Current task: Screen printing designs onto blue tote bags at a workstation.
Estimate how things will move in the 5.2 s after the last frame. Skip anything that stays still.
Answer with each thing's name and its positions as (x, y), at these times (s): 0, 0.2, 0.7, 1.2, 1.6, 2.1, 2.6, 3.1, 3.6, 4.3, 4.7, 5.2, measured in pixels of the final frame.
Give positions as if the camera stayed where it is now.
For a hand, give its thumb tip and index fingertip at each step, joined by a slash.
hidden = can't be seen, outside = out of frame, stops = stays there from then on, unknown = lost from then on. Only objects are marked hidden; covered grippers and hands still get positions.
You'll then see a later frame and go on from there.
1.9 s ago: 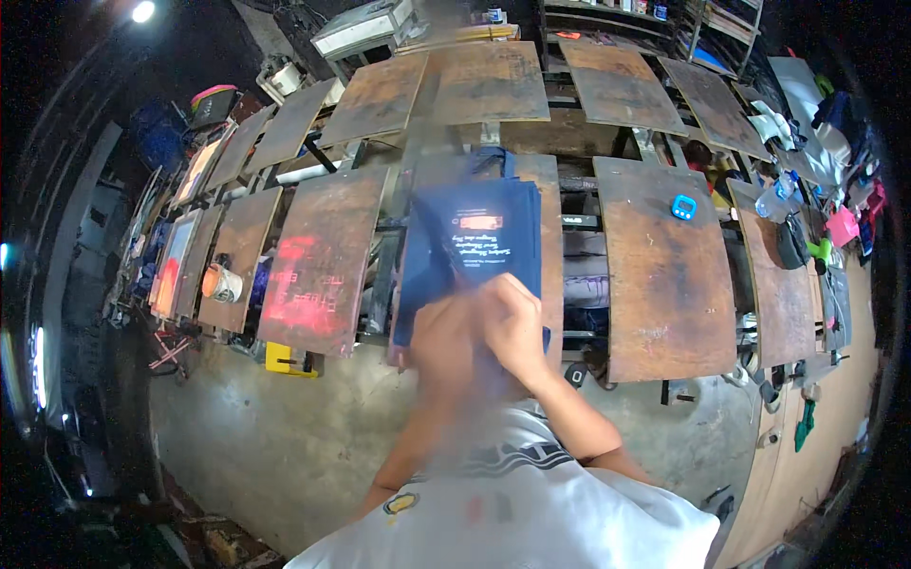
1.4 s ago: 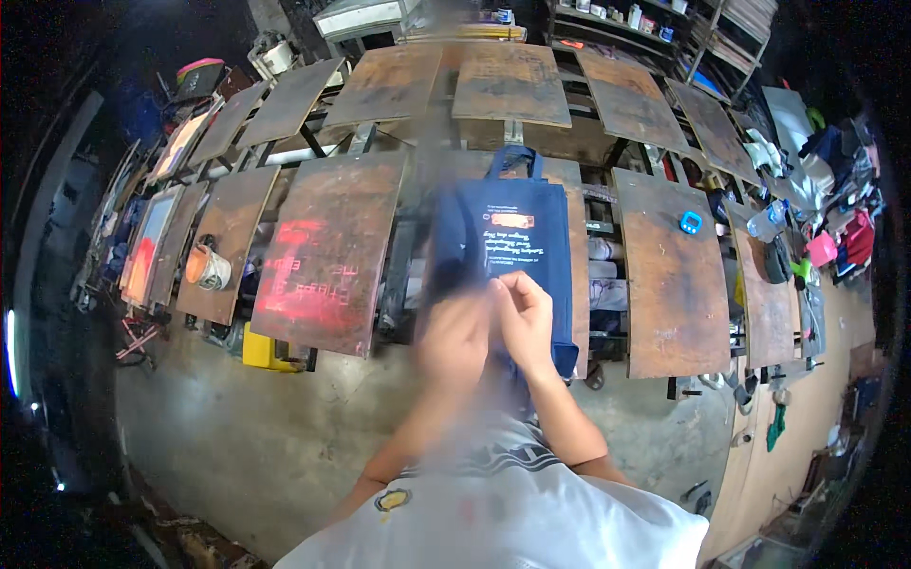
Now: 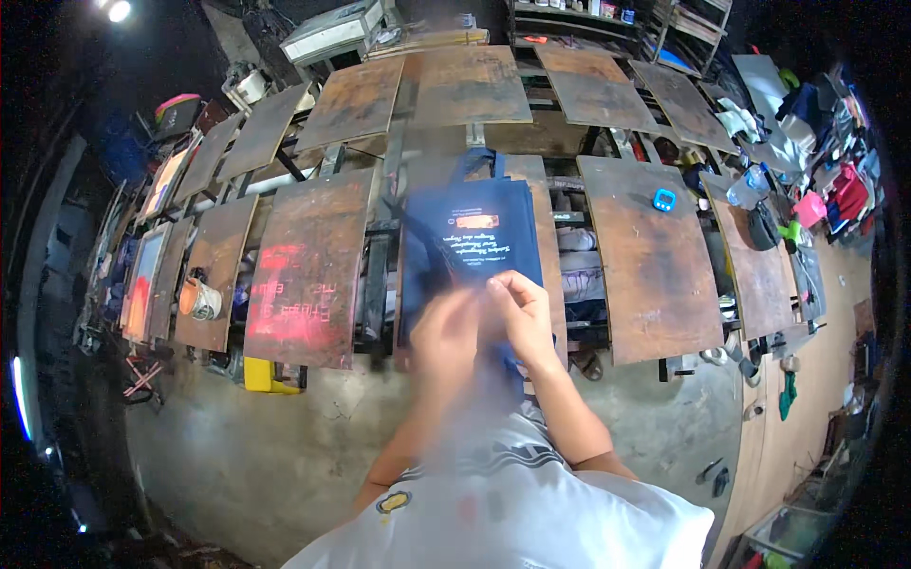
navy blue printed tote bag: (438, 267) (463, 252) (498, 251) (492, 252) (477, 265) (478, 295) (464, 271) (420, 271) (397, 269) (403, 253) (409, 256) (400, 251)
left hand: (469, 304)/(462, 292) (479, 291)/(472, 280) (514, 287)/(507, 278) (511, 287)/(499, 277) (496, 296)/(487, 286) (422, 266)/(412, 237) (380, 274)/(394, 271) (391, 288)/(384, 294) (403, 313)/(389, 313) (402, 274)/(403, 268) (405, 270)/(412, 272) (406, 269)/(405, 265)
right hand: (490, 284)/(485, 295) (515, 276)/(510, 286) (548, 265)/(535, 279) (548, 293)/(531, 271) (519, 296)/(514, 279) (556, 263)/(544, 274) (609, 199)/(605, 214) (413, 290)/(429, 269) (423, 274)/(418, 260) (417, 276)/(419, 274) (428, 275)/(428, 281) (417, 272)/(419, 266)

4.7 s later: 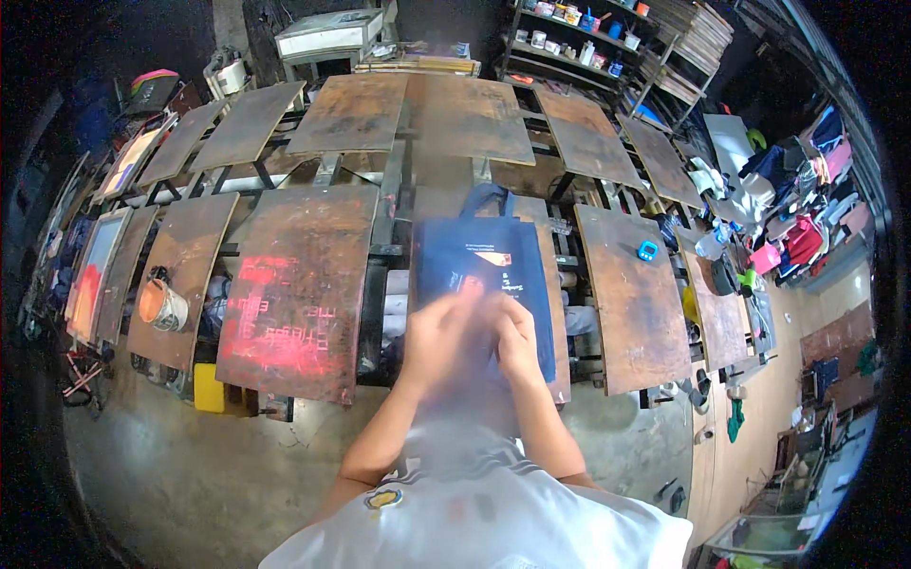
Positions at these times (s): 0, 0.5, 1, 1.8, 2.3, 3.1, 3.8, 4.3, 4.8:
navy blue printed tote bag: (467, 292) (462, 286) (478, 292) (488, 295) (487, 317) (542, 346) (570, 323) (533, 301) (528, 301)
left hand: (469, 306)/(470, 308) (468, 305)/(465, 301) (464, 310)/(465, 311) (473, 320)/(480, 302) (471, 355)/(468, 337) (466, 382)/(456, 372) (500, 368)/(480, 374) (525, 355)/(507, 372) (508, 333)/(499, 328)
right hand: (484, 313)/(482, 318) (479, 309)/(484, 303) (476, 315)/(481, 316) (490, 320)/(492, 302) (485, 343)/(492, 336) (642, 247)/(643, 241) (638, 226)/(659, 187) (538, 323)/(534, 315) (529, 341)/(522, 316)

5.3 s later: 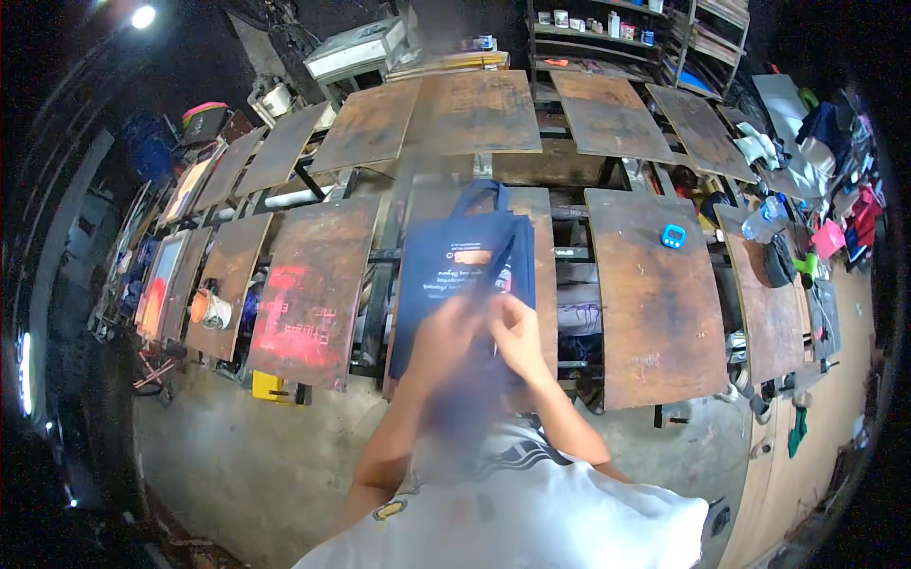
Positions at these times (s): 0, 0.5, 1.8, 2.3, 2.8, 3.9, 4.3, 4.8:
navy blue printed tote bag: (484, 299) (475, 294) (449, 317) (457, 308) (465, 297) (441, 300) (446, 312) (444, 312)
left hand: (475, 317)/(469, 307) (461, 307)/(457, 309) (428, 277)/(429, 282) (452, 296)/(449, 300) (465, 323)/(455, 339) (428, 305)/(423, 312) (432, 316)/(424, 323) (436, 331)/(425, 331)
right hand: (488, 310)/(487, 303) (495, 288)/(492, 292) (459, 299)/(472, 302) (464, 295)/(469, 294) (484, 282)/(498, 303) (461, 322)/(469, 324) (459, 321)/(475, 327) (453, 328)/(472, 332)

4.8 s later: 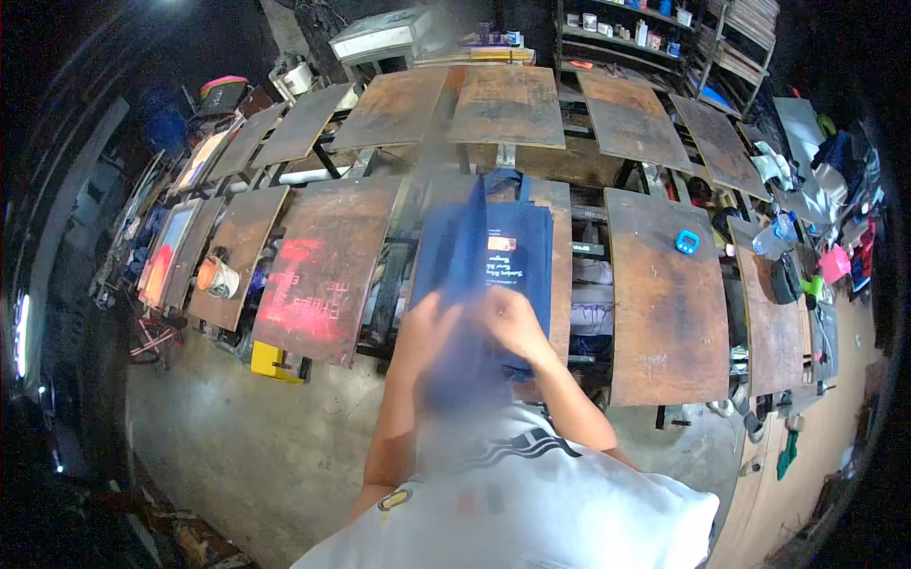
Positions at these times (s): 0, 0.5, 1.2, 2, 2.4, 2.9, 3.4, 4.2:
navy blue printed tote bag: (464, 292) (475, 295) (472, 356) (339, 381) (317, 396) (298, 388) (352, 425) (312, 414)
left hand: (454, 310)/(442, 310) (444, 299)/(443, 298) (445, 391)/(442, 371) (313, 424)/(303, 403) (259, 399)/(266, 392) (323, 414)/(324, 405) (373, 467)/(373, 445) (308, 423)/(306, 422)
right hand: (472, 308)/(490, 314) (467, 330)/(474, 334) (496, 345)/(488, 336) (351, 277)/(347, 281) (376, 330)/(372, 336) (365, 413)/(383, 386) (373, 443)/(368, 427) (319, 405)/(323, 371)

